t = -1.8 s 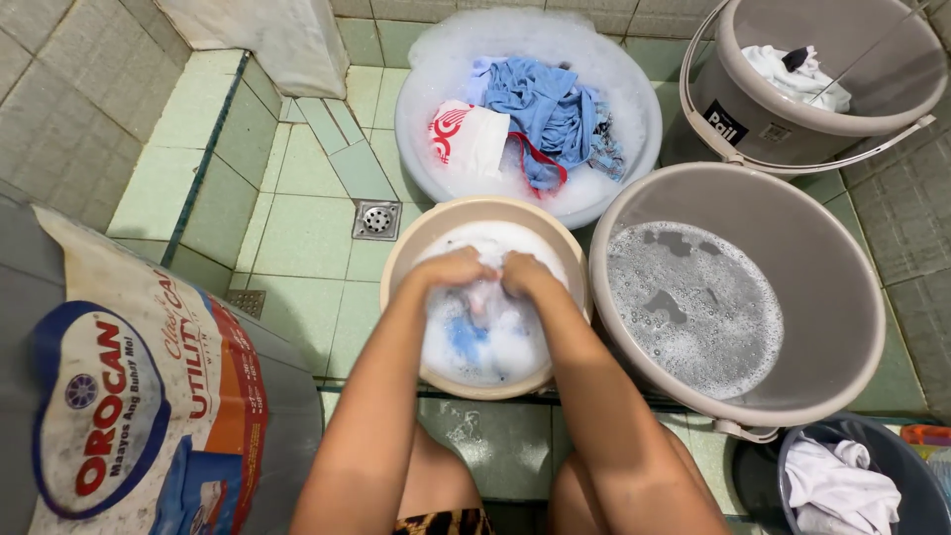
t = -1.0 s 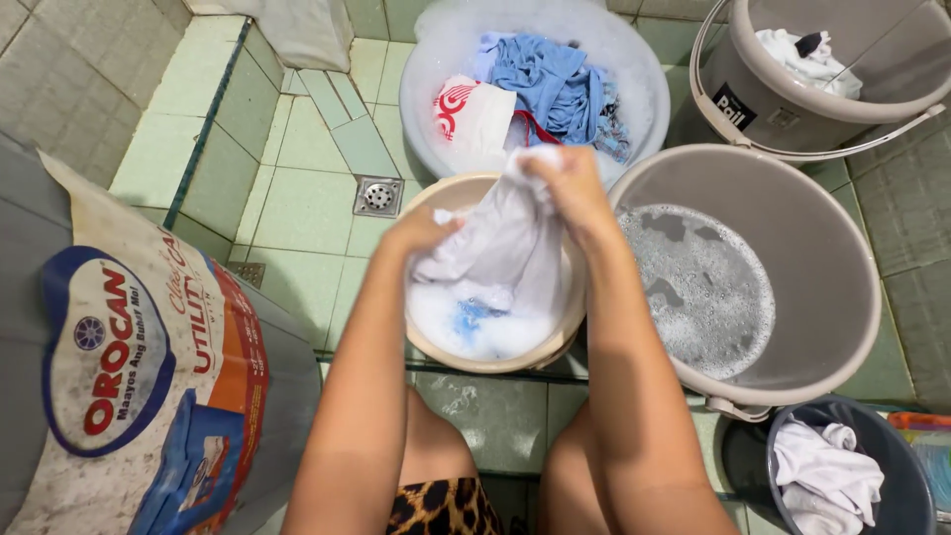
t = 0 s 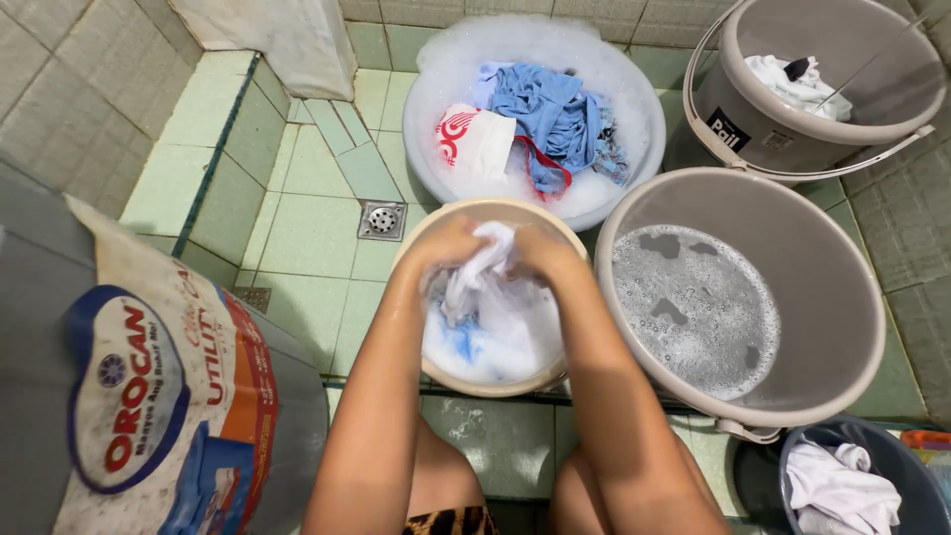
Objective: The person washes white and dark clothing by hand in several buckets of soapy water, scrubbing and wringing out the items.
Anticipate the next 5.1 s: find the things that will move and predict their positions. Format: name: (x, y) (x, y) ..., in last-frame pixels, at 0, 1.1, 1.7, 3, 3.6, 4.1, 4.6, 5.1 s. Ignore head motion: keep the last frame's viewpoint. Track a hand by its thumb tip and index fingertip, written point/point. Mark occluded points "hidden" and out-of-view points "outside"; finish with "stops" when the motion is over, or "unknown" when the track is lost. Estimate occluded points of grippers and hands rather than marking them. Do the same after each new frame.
white garment with lavender tint: (487, 279) (501, 301) (492, 278) (496, 246) (463, 269) (497, 263) (600, 204) (665, 300)
left hand: (490, 244)/(484, 244) (485, 302)/(477, 296) (504, 233)/(479, 223) (489, 264)/(489, 227) (444, 215)/(482, 230) (480, 227)/(479, 228) (488, 222)/(490, 215) (485, 311)/(478, 284)
right hand: (511, 279)/(528, 270) (503, 309)/(500, 296) (516, 306)/(518, 291) (536, 221)/(513, 215) (451, 280)/(460, 266) (522, 239)/(512, 232) (656, 177)/(626, 166) (669, 293)/(682, 275)

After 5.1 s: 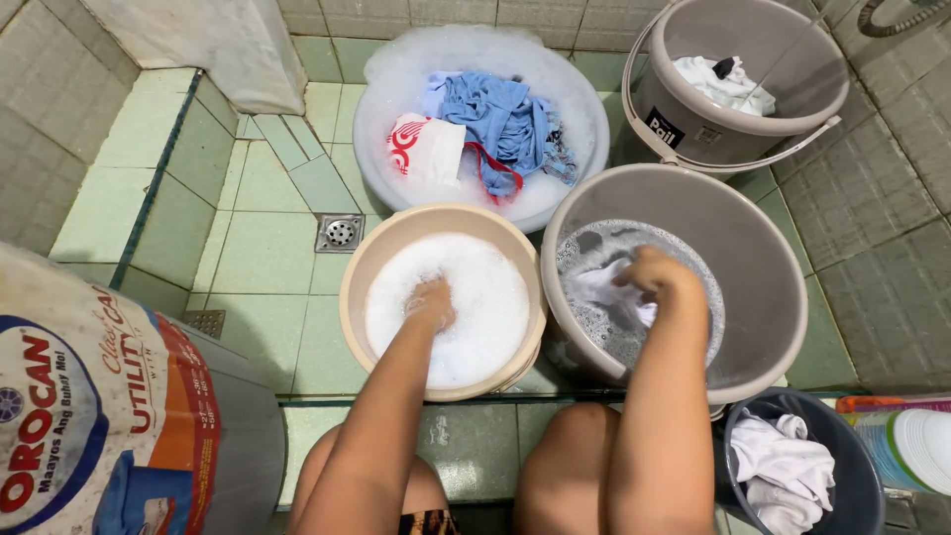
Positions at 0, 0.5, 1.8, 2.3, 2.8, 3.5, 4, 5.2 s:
white garment with lavender tint: (612, 288) (653, 312) stops
white undershirt: hidden (466, 281) (448, 307) (460, 272) (461, 270) (452, 288) (465, 286) (445, 294)
left hand: (447, 312)/(440, 285) (480, 258)/(466, 249) (442, 322)/(426, 315) (448, 272)/(427, 258) (394, 265)/(411, 235) (437, 325)/(442, 301) (424, 294)/(422, 281) (417, 334)/(434, 294)
right hand: (617, 282)/(629, 264) (517, 238)/(510, 230) (455, 328)/(469, 330) (471, 211)/(459, 220) (536, 209)/(534, 182) (467, 319)/(459, 313) (491, 231)/(491, 225) (462, 308)/(445, 299)

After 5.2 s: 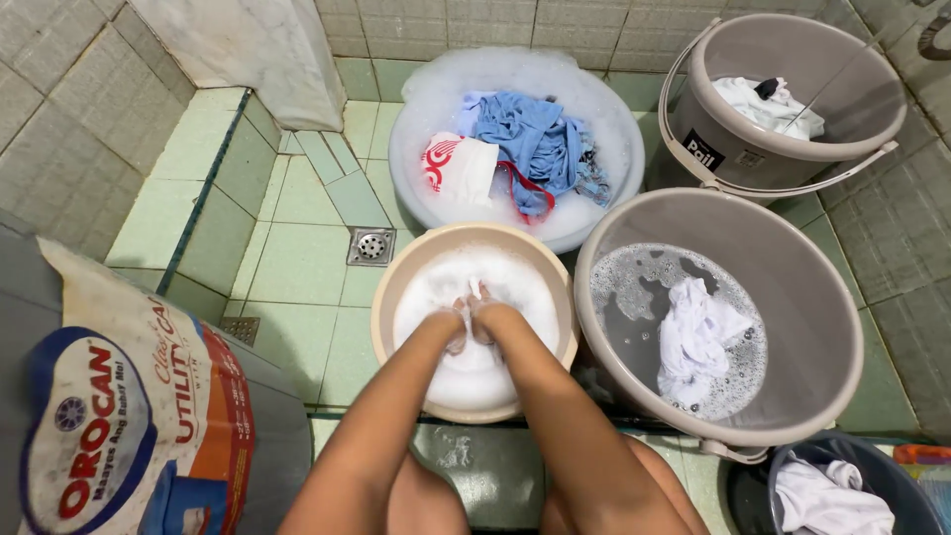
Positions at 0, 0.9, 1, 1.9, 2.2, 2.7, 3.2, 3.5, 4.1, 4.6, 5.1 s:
white undershirt: (473, 312) (471, 311) (470, 303) (480, 237) (471, 304) (474, 326) (478, 297) (504, 204) (472, 324) (496, 273) (473, 273)
left hand: (443, 351)/(461, 311) (426, 328)/(438, 286) (416, 327)/(428, 282) (398, 197)/(396, 117) (460, 331)/(463, 299) (456, 335)/(457, 311) (399, 277)/(401, 227) (381, 96)/outside (459, 314)/(438, 208) (472, 278)/(455, 250) (490, 266)/(480, 235)
right hand: (490, 327)/(472, 317) (512, 338)/(508, 313) (515, 324)/(507, 297) (561, 225)/(543, 148) (501, 346)/(472, 306) (503, 339)/(485, 308) (565, 274)/(544, 206) (619, 143)/outside (473, 279)/(485, 284) (545, 186)/(532, 193) (480, 307)/(487, 276)

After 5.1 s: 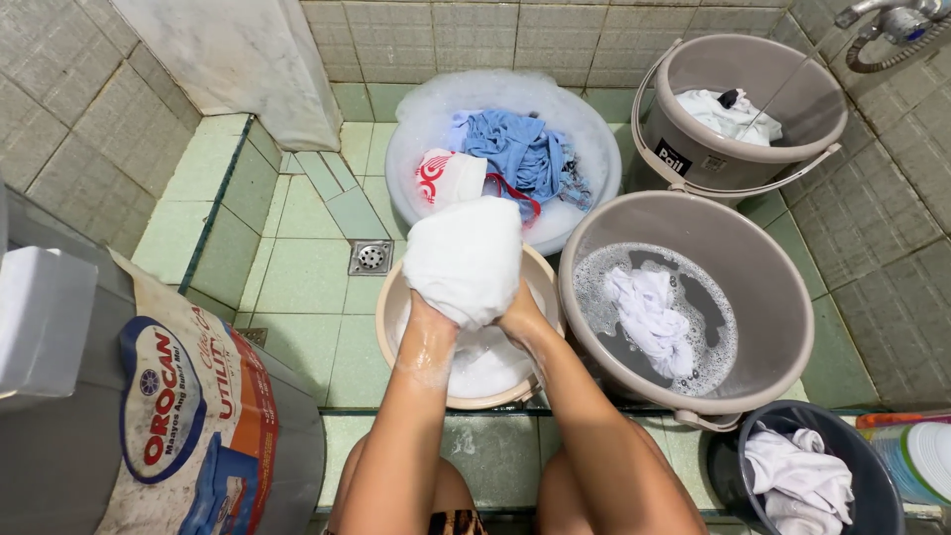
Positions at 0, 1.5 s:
left hand: (479, 253)/(469, 226) (440, 258)/(463, 240)
right hand: (471, 292)/(477, 266) (456, 266)/(474, 252)

